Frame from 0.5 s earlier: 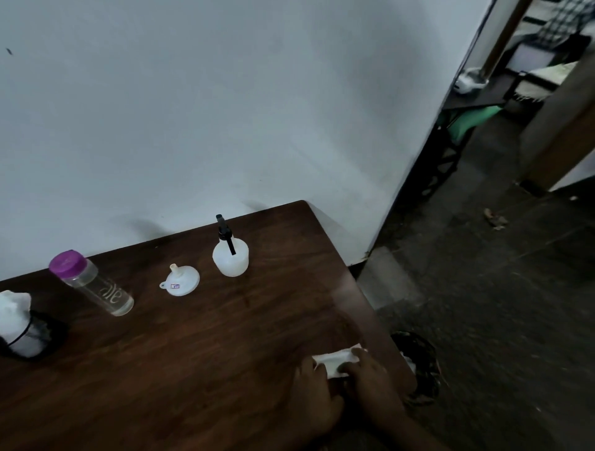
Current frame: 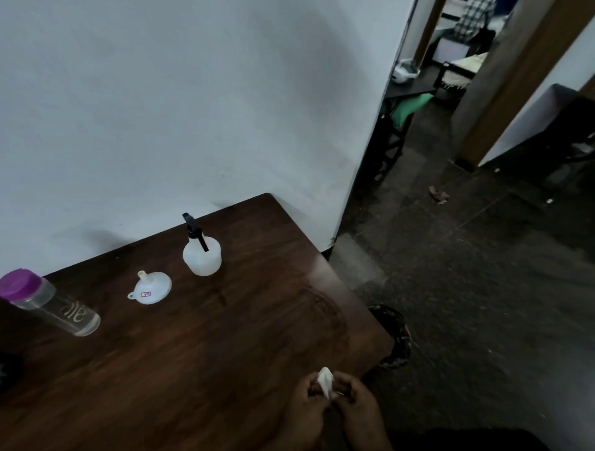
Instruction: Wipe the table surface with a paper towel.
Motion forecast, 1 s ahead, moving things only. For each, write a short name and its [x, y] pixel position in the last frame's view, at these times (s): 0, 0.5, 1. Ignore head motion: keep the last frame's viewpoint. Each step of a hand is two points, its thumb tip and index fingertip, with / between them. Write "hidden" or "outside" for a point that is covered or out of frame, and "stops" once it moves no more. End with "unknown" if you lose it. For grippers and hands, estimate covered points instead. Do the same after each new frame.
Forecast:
white paper towel: [325, 381] [389, 349] [435, 305]
left hand: [334, 399]/[326, 385] [397, 353]/[394, 349] [435, 322]/[435, 304]
right hand: [335, 405]/[332, 384] [390, 372]/[385, 353] [435, 323]/[434, 310]

